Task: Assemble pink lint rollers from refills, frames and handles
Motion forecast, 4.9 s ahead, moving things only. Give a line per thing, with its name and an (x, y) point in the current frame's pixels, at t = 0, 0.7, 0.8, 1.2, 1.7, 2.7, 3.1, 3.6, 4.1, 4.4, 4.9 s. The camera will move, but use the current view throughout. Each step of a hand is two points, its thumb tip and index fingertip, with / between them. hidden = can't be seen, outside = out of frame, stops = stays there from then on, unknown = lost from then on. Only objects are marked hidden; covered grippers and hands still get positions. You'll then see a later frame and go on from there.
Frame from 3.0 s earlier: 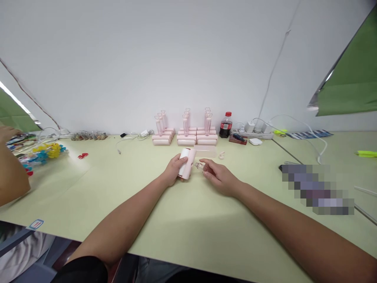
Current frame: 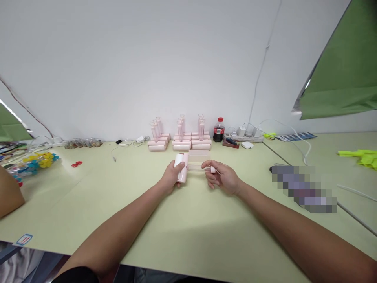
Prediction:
pink lint roller head with white refill: (181, 167) (185, 152) (201, 136) (200, 140) (189, 154) (184, 156) (183, 155) (185, 156) (185, 155) (185, 151) (185, 155)
clear pink roller handle: (199, 167) (204, 156) (212, 146) (208, 151) (200, 160) (199, 160) (199, 160) (203, 161) stops
translucent roller cover: (199, 156) (199, 156) (199, 156) (199, 156) (192, 167) (175, 153) (177, 152) (182, 155) (181, 155) (174, 149) (173, 151)
small pink hanging loop cap: (213, 170) (218, 160) hidden hidden hidden (213, 166) (211, 166) (215, 165) (216, 164) (215, 165) (218, 164)
left hand: (186, 161)/(183, 165) (175, 154)/(176, 155) (173, 154)/(173, 155) (182, 164)/(179, 159) (186, 171)/(183, 159) (172, 156)/(173, 157) (176, 157)/(179, 156) (176, 155)/(181, 162) (176, 156)/(178, 160) (170, 153)/(176, 158) (170, 155)/(174, 160)
right hand: (209, 161)/(203, 168) (215, 152)/(208, 155) (219, 150)/(212, 150) (211, 158)/(207, 154) (206, 164)/(200, 161) (211, 161)/(206, 160) (211, 161)/(205, 160) (212, 158)/(207, 159) (214, 159)/(209, 158) stops

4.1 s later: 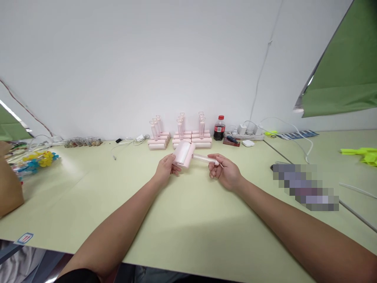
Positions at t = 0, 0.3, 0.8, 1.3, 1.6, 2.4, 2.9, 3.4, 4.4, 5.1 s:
pink lint roller head with white refill: (185, 154) (185, 150) (186, 154) (185, 156) (186, 154) (187, 158) (217, 140) (209, 132) stops
clear pink roller handle: (203, 159) (202, 157) (204, 158) (204, 160) (204, 158) (204, 157) (222, 117) (209, 116) stops
translucent roller cover: (181, 153) (174, 148) (173, 150) (177, 152) (178, 151) (184, 157) (216, 144) hidden hidden hidden
small pink hanging loop cap: (217, 163) (215, 163) (218, 162) (218, 164) (217, 163) (220, 157) (225, 105) (209, 104) stops
left hand: (176, 155)/(178, 159) (170, 151)/(176, 157) (170, 153)/(174, 159) (172, 156)/(175, 160) (173, 156)/(175, 160) (181, 159)/(186, 166) (192, 167)/(195, 172) (193, 171)/(195, 174) (194, 173)/(195, 171) (164, 138)/(160, 135)
right hand: (215, 157)/(209, 157) (213, 158)/(208, 156) (216, 158)/(211, 157) (216, 159)/(210, 157) (216, 159)/(210, 157) (209, 157)/(208, 154) (221, 119)/(221, 121) (207, 114)/(209, 115) (208, 173)/(210, 176) (211, 183)/(211, 187)

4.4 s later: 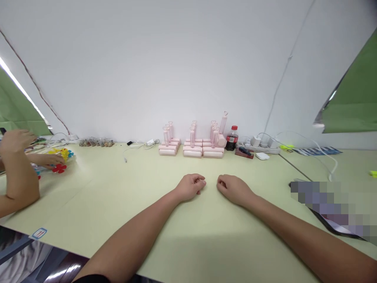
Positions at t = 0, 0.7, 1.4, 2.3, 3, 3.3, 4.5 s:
pink lint roller frame: (167, 150) (167, 147) (192, 165) (208, 180) (218, 187) (212, 192) hidden
translucent roller cover: hidden hidden (203, 167) (236, 181) (254, 177) stops
white lint roller refill: hidden hidden hidden (215, 182) (226, 188) (222, 192) (233, 177)
clear pink roller handle: (166, 138) (165, 134) (178, 163) hidden hidden hidden hidden
small pink hanging loop cap: (164, 129) (165, 126) (171, 160) hidden hidden hidden hidden
left hand: (206, 182)/(206, 181) (175, 144)/(172, 140) (198, 167)/(192, 159) (201, 187)/(200, 184) (218, 197)/(217, 178) (218, 199)/(217, 189) (218, 203)/(215, 200)
right hand: (220, 183)/(222, 187) (224, 195)/(223, 199) (214, 187)/(216, 171) (240, 184)/(229, 171) (220, 198)/(219, 185) (220, 199)/(215, 190) (223, 184)/(224, 181)

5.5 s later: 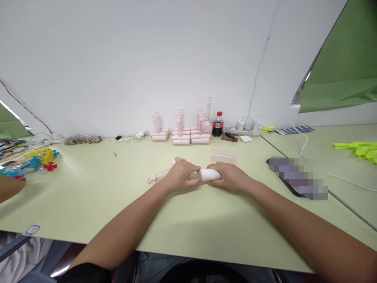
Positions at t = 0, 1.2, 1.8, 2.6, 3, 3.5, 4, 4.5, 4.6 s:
translucent roller cover: (224, 156) (224, 156) (224, 156) (224, 156) (224, 156) (226, 155) (215, 160) (211, 158) (210, 155)
white lint roller refill: (210, 175) (216, 166) (204, 162) (205, 160) (196, 159) (198, 148) (228, 146) (227, 151) (225, 150)
left hand: (200, 177)/(201, 173) (194, 178)/(195, 179) (192, 162)/(193, 163) (194, 164)/(194, 167) (187, 157)/(188, 160) (195, 144)/(196, 145) (225, 142)/(227, 143) (201, 161)/(205, 152) (201, 158)/(204, 151)
right hand: (211, 182)/(208, 175) (216, 173)/(215, 167) (218, 164)/(209, 159) (218, 162)/(215, 158) (217, 175)/(213, 172) (226, 157)/(224, 154) (221, 154)/(225, 140) (223, 156)/(224, 149) (221, 156)/(222, 151)

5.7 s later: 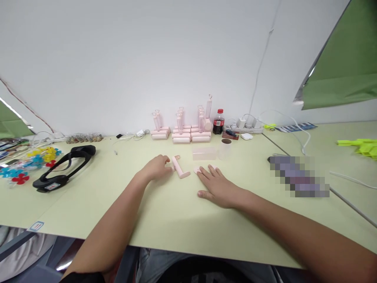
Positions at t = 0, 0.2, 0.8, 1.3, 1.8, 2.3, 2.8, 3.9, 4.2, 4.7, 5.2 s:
pink lint roller frame: (180, 168) (180, 168) (205, 176) (206, 177) (215, 157) (205, 158) stops
clear pink roller handle: (169, 166) (171, 167) (193, 175) (194, 178) (183, 164) (192, 166) hidden (192, 162) (180, 157) (186, 159) (200, 166)
small pink hanging loop cap: hidden hidden hidden hidden hidden hidden hidden (205, 172) (210, 175) (226, 163) (225, 163)
left hand: (172, 167)/(170, 163) (175, 172)/(170, 173) (202, 184)/(200, 176) (205, 182)/(205, 180) (187, 168)/(186, 163) (192, 169)/(195, 166) (192, 169)/(194, 167) (203, 163)/(204, 174) (181, 147)/(188, 162) (195, 160)/(192, 166) (207, 174)/(198, 171)
right hand: (196, 193)/(195, 172) (197, 190)/(196, 170) (202, 173)/(201, 181) (203, 173)/(205, 187) (216, 160)/(221, 165) (212, 162)/(210, 156) (216, 163)/(213, 158) (203, 173)/(205, 180) (207, 175)/(205, 174) (224, 166)/(224, 165) (210, 169)/(209, 165)

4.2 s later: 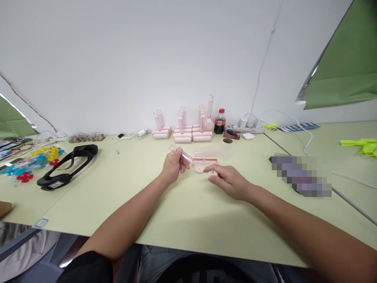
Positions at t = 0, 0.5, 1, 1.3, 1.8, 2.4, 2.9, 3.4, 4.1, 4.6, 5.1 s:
clear pink roller handle: (181, 156) (188, 159) (202, 165) (219, 162) (233, 154) stops
small pink hanging loop cap: (211, 174) (227, 163) (226, 163) (225, 162) (224, 162) (224, 162) (224, 162) (224, 162) (224, 162) hidden hidden
pink lint roller with white refill: (161, 133) (161, 133) (161, 133) (161, 133) (161, 133) (161, 133) (161, 133) (160, 130) (179, 146) (156, 141) (150, 139)
translucent roller cover: hidden hidden hidden hidden hidden hidden hidden hidden (191, 145) (190, 127) (178, 152)
left hand: (182, 146)/(189, 161) (196, 159)/(193, 165) (208, 173)/(200, 170) (216, 182)/(208, 166) (197, 168)/(195, 161) (196, 163)/(192, 152) (167, 135)/(165, 130) (170, 133)/(164, 129) (175, 156)/(174, 139) (159, 149)/(158, 143) (162, 147)/(159, 150)
right hand: (208, 174)/(206, 173) (225, 165)/(225, 165) (212, 168)/(211, 164) (218, 162)/(222, 162) (233, 153)/(236, 154) (235, 145)/(241, 144) (236, 147)/(239, 148) (225, 158)/(224, 158) (185, 162)/(189, 149) (191, 144)/(194, 128) (184, 160)/(180, 151)

